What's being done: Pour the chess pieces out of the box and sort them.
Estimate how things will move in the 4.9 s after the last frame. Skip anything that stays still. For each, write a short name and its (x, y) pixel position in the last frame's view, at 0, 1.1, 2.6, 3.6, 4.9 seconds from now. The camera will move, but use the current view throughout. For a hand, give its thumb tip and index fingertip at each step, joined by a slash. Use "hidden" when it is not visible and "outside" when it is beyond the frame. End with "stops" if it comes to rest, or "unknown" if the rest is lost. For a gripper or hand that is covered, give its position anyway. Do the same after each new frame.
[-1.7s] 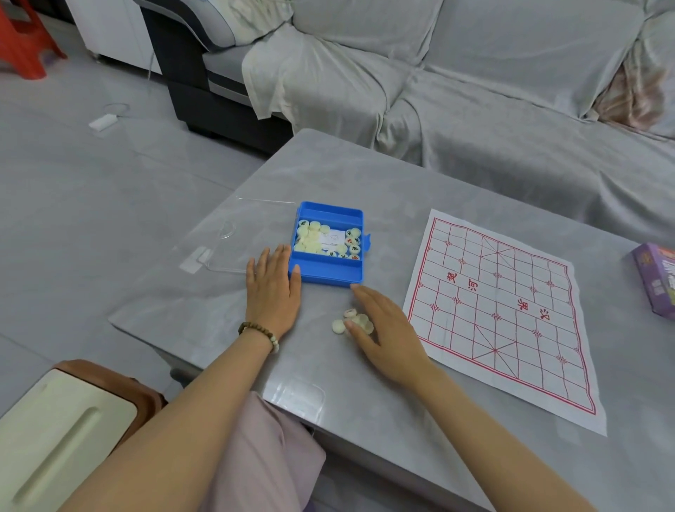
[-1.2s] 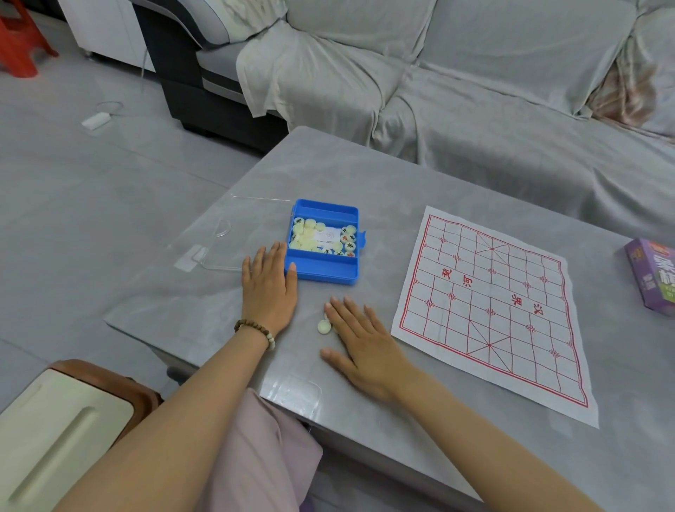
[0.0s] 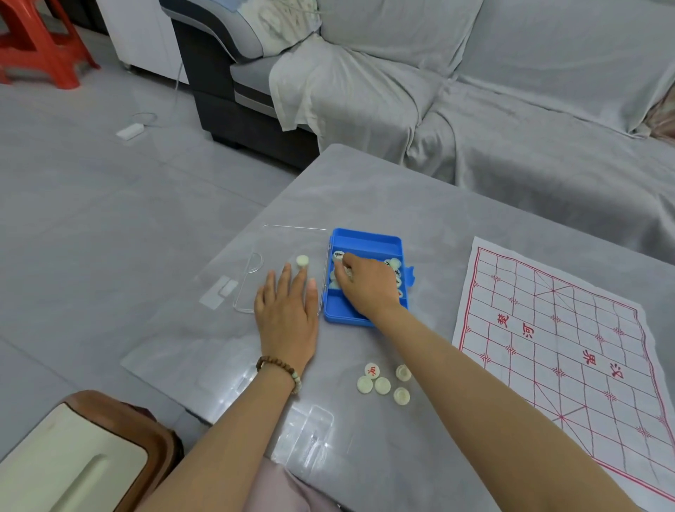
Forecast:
round cream chess piece: (303, 261) (303, 261) (319, 240) (360, 313) (356, 312)
left hand: (310, 283)/(300, 264) (340, 285)/(338, 258) (323, 235)/(324, 225) (365, 305)/(368, 298) (325, 244)/(327, 237)
right hand: (339, 257)/(352, 277) (360, 325)/(360, 318) (398, 248)/(390, 245) (381, 308)/(380, 304) (358, 238)/(384, 261)

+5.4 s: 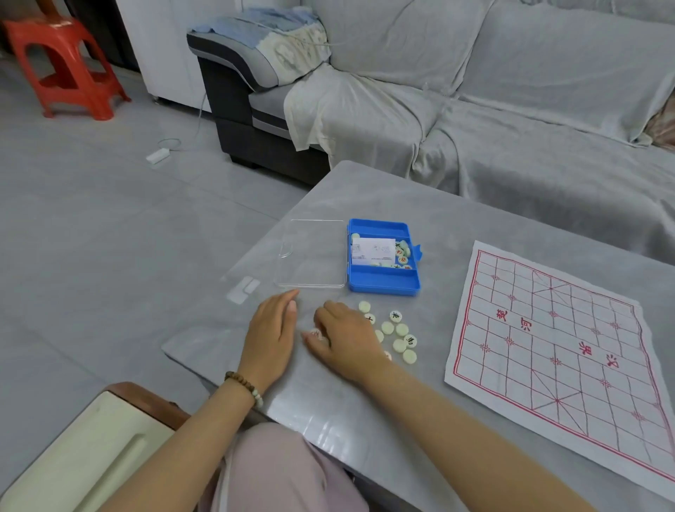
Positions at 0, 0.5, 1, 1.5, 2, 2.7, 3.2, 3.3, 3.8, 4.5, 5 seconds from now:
white paper slip: (373, 251) (373, 251) (373, 251) (378, 240) (512, 264) outside outside outside outside hidden hidden
round chess piece with red character: (316, 334) (342, 345) (350, 341) (322, 319) stops
left hand: (292, 301)/(298, 289) (341, 351)/(348, 307) (364, 308)/(362, 277) (364, 237)/(353, 219) (495, 248)/(479, 231) outside outside outside outside (354, 261)/(340, 245) (346, 255)/(341, 242)
right hand: (305, 331)/(322, 334) (391, 312)/(379, 312) (406, 280)/(398, 274) (389, 240)/(392, 241) (524, 265)/(521, 260) outside outside outside outside (389, 253)/(395, 241) (372, 257)/(378, 246)

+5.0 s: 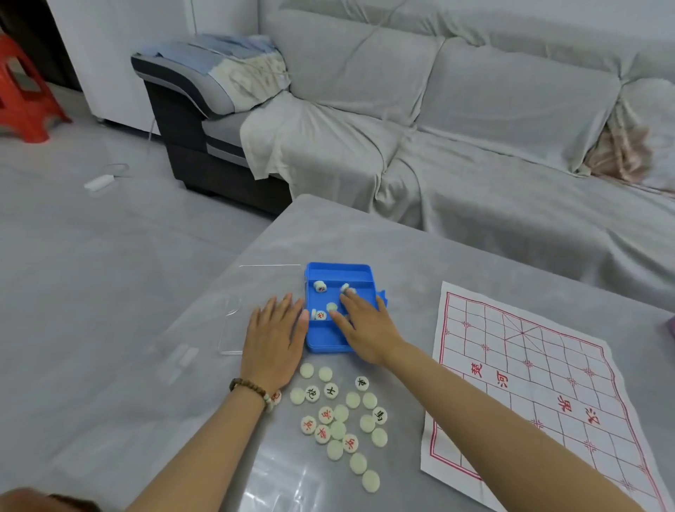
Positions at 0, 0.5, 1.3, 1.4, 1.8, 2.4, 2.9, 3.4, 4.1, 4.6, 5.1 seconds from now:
left hand: (302, 314)/(299, 293) (295, 315)/(299, 291) (292, 307)/(292, 292) (291, 307)/(292, 293) (285, 302)/(296, 295) (245, 434)/(257, 392) outside/(301, 440) outside/(306, 446) (308, 332)/(304, 305) (315, 317)/(311, 291) (317, 317)/(312, 293)
right hand: (333, 310)/(341, 295) (312, 295)/(320, 292) (303, 295)/(326, 318) (305, 294)/(329, 318) (323, 306)/(348, 332) (272, 446)/(277, 425) (318, 503)/(304, 439) (335, 507)/(319, 441) (368, 323)/(369, 306) (335, 310)/(353, 316) (339, 290)/(356, 311)

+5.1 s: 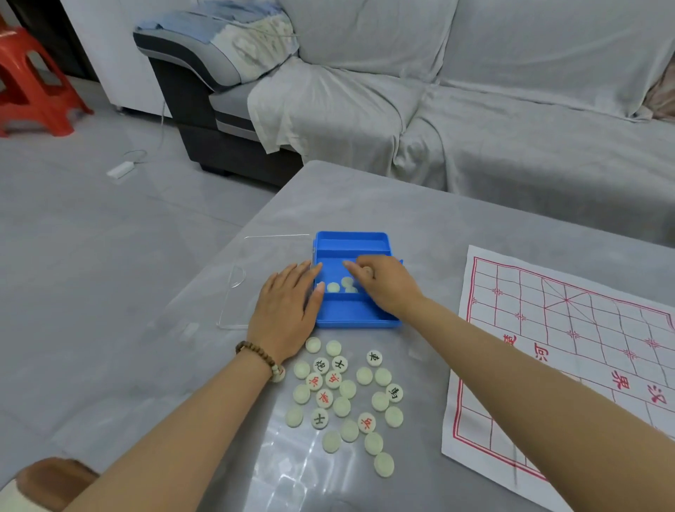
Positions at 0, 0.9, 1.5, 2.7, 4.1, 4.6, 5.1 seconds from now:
left hand: (322, 286)/(319, 262) (310, 511)/(318, 433) outside/(363, 433) (284, 291)/(286, 268) outside/(391, 502) outside/(375, 471) outside/(370, 436)
right hand: (347, 258)/(368, 279) (343, 492)/(351, 452) outside/(378, 432) (303, 274)/(326, 291) outside/(394, 486) outside/(383, 510) outside/(391, 459)

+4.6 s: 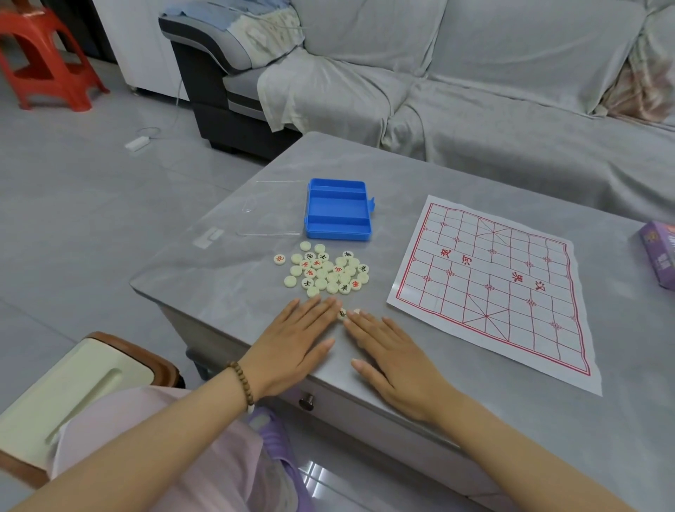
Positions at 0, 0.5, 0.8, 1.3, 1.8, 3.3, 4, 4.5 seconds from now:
blue plastic box with clear lid: (337, 209) (337, 209) (337, 209) (340, 207) (385, 207) outside outside outside
left hand: (334, 336)/(341, 298) (335, 320)/(340, 288) (283, 253)/(275, 231) (259, 205)/(245, 205) (289, 161)/(299, 165) outside outside outside
right hand: (353, 358)/(344, 315) (355, 343)/(352, 298) (360, 286)/(358, 259) (360, 205)/(364, 214) (415, 181)/(400, 201) outside outside outside

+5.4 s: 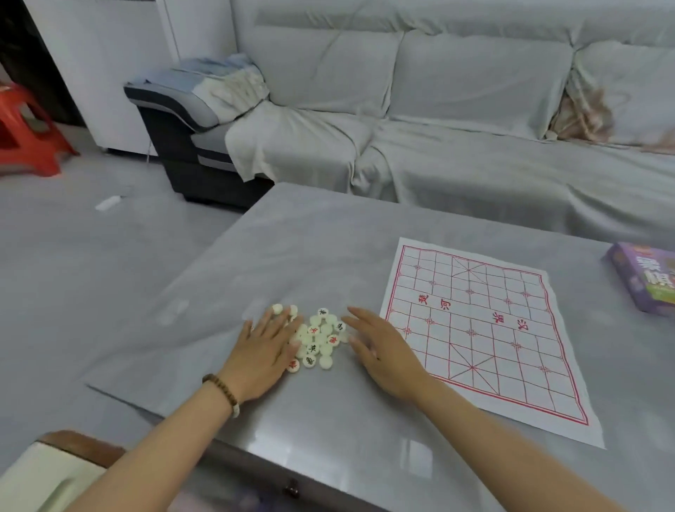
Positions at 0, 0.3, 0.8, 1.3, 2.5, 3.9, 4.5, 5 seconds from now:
left hand: (299, 343)/(299, 307) (292, 339)/(297, 306) (322, 352)/(321, 339) (316, 356)/(318, 340) (321, 310)/(317, 305) (326, 328)/(326, 323) (315, 316)/(315, 312) (315, 358)/(317, 331)
right hand: (349, 334)/(341, 312) (344, 339)/(335, 332) (346, 324)/(348, 325) (341, 307)/(338, 300) (329, 319)/(325, 311) (335, 305)/(332, 301) (336, 331)/(326, 324) (319, 366)/(320, 348)

